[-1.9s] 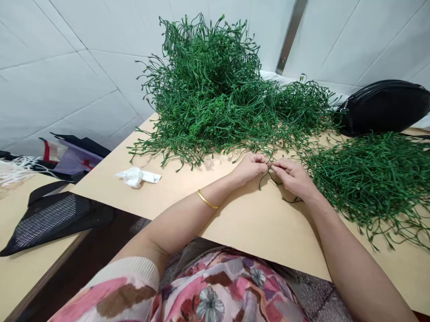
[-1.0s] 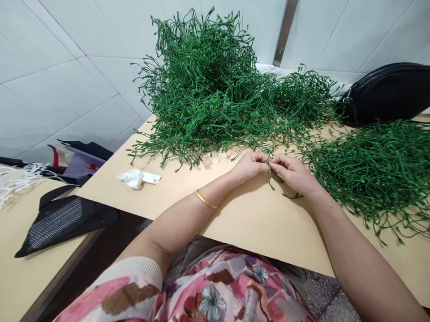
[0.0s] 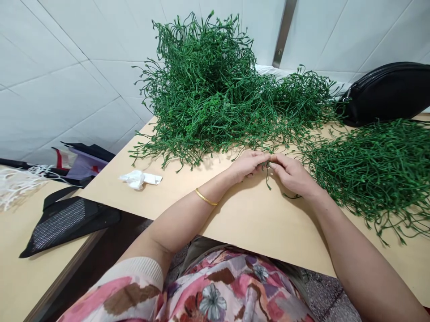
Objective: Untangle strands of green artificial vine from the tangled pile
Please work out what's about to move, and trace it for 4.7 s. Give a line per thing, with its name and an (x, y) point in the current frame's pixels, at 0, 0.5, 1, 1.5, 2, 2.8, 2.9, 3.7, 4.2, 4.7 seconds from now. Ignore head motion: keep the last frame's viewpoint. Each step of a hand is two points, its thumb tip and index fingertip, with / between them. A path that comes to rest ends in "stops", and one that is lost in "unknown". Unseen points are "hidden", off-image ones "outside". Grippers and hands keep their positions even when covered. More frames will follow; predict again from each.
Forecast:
green artificial vine strand: (267, 166) (266, 166) (264, 167) (265, 164) (257, 161) (262, 163) (261, 163) (262, 164) (260, 166) (263, 158)
left hand: (272, 156)/(263, 165) (267, 158)/(264, 167) (273, 153)/(264, 162) (264, 160)/(261, 164) (261, 154)/(260, 158) (267, 156)/(260, 158) (267, 155)/(261, 157) (268, 157)/(260, 158) (267, 158)/(261, 161) (267, 153)/(261, 155)
right hand: (272, 165)/(267, 166) (267, 165)/(268, 169) (269, 166)/(266, 168) (267, 165)/(264, 168) (258, 176)/(260, 184) (269, 163)/(263, 160) (266, 164)/(261, 164) (267, 165)/(263, 163) (267, 170)/(266, 173) (297, 152)/(295, 155)

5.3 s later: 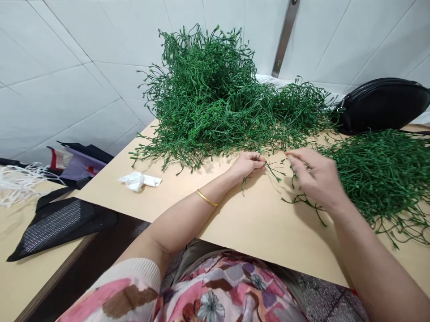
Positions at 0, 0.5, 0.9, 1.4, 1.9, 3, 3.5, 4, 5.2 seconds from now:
green artificial vine strand: (265, 165) (268, 166) (270, 171) (272, 173) (271, 174) (269, 171) (273, 175) (262, 169) hidden
left hand: (266, 165)/(266, 163) (270, 165)/(270, 162) (273, 167)/(267, 171) (275, 172)/(273, 173) (275, 170)/(267, 173) (272, 168)/(266, 168) (269, 166)/(268, 170) (274, 162)/(269, 166) (270, 163)/(271, 165)
right hand: (292, 160)/(284, 158) (273, 168)/(270, 174) (274, 169)/(271, 174) (276, 171)/(267, 167) (276, 172)/(270, 173) (270, 168)/(268, 163) (274, 173)/(275, 182) unknown

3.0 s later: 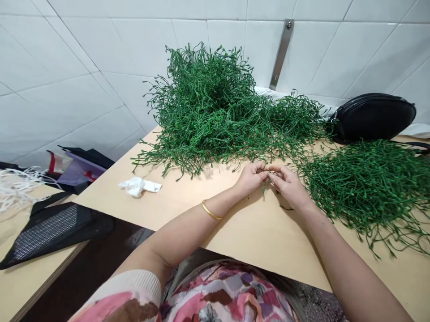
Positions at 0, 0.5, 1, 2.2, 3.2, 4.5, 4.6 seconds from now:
long green artificial vine sprig: hidden hidden hidden (288, 171) (268, 182) (258, 180) (259, 180)
left hand: (271, 176)/(265, 175) (267, 174)/(266, 177) (272, 169)/(267, 173) (268, 170)/(269, 173) (268, 172)/(266, 171) (262, 168)/(262, 169) (262, 168)/(262, 168)
right hand: (268, 175)/(266, 170) (273, 181)/(274, 189) unknown

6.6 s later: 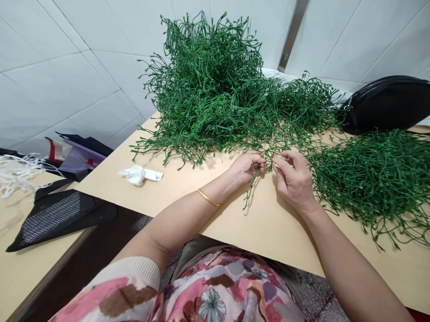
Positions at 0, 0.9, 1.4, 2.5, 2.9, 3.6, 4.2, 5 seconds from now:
left hand: (264, 163)/(261, 156) (271, 161)/(269, 161) (271, 162)/(270, 160) (271, 161)/(270, 161) (273, 165)/(271, 163) (268, 154)/(264, 156) (270, 158)/(272, 160) (263, 148)/(266, 156)
right hand: (278, 169)/(272, 161) (271, 167)/(269, 168) (272, 165)/(270, 164) (295, 158)/(286, 159) (276, 162)/(274, 162) (262, 178)/(263, 187) (383, 151)/(383, 148) (278, 162)/(272, 162)

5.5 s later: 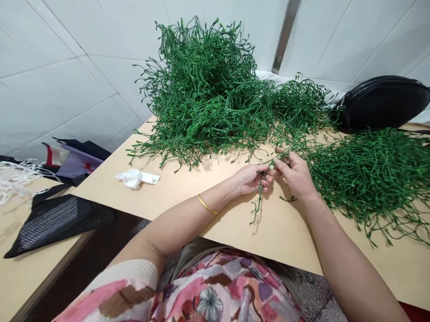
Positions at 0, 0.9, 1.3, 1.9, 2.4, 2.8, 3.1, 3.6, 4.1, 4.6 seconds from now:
long green artificial vine sprig: (267, 171) (270, 174) (270, 173) (263, 169) (260, 168) (264, 169) (263, 174) (257, 175) (261, 178) (261, 176)
left hand: (270, 168)/(272, 174) (276, 169)/(278, 165) (274, 170)/(268, 169) (265, 161)/(265, 162) (266, 160)/(260, 163) (268, 164)/(264, 166) (273, 174)/(264, 173) (259, 158)/(258, 159) (264, 163)/(262, 163) (266, 165)/(264, 159)
right hand: (274, 158)/(275, 150) (278, 164)/(278, 156) (281, 157)/(284, 152) (274, 162)/(270, 164) (271, 169)/(270, 174) (274, 160)/(275, 169) (275, 162)/(275, 171) (279, 165)/(285, 178) (266, 169)/(260, 166) (269, 169)/(267, 167)

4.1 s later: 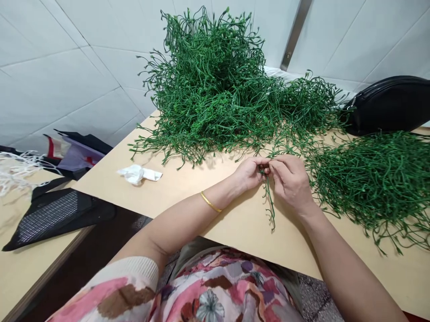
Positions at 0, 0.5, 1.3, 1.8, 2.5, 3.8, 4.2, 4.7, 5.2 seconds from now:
long green artificial vine sprig: (267, 179) (266, 177) (272, 179) (277, 178) (277, 176) (270, 170) (269, 171) (261, 162) (260, 170)
left hand: (270, 164)/(269, 164) (273, 165)/(271, 160) (276, 165)/(277, 165) (278, 163)/(275, 173) (277, 166)/(272, 170) (276, 166)/(270, 166) (274, 163)/(268, 165) (266, 153)/(261, 156) (274, 160)/(270, 162)
right hand: (273, 170)/(267, 166) (276, 170)/(273, 168) (277, 168)/(275, 172) (274, 171)/(275, 168) (282, 163)/(283, 168) (276, 176)/(277, 172) (274, 171)/(274, 178) (280, 177)/(282, 186) (283, 171)/(283, 179)

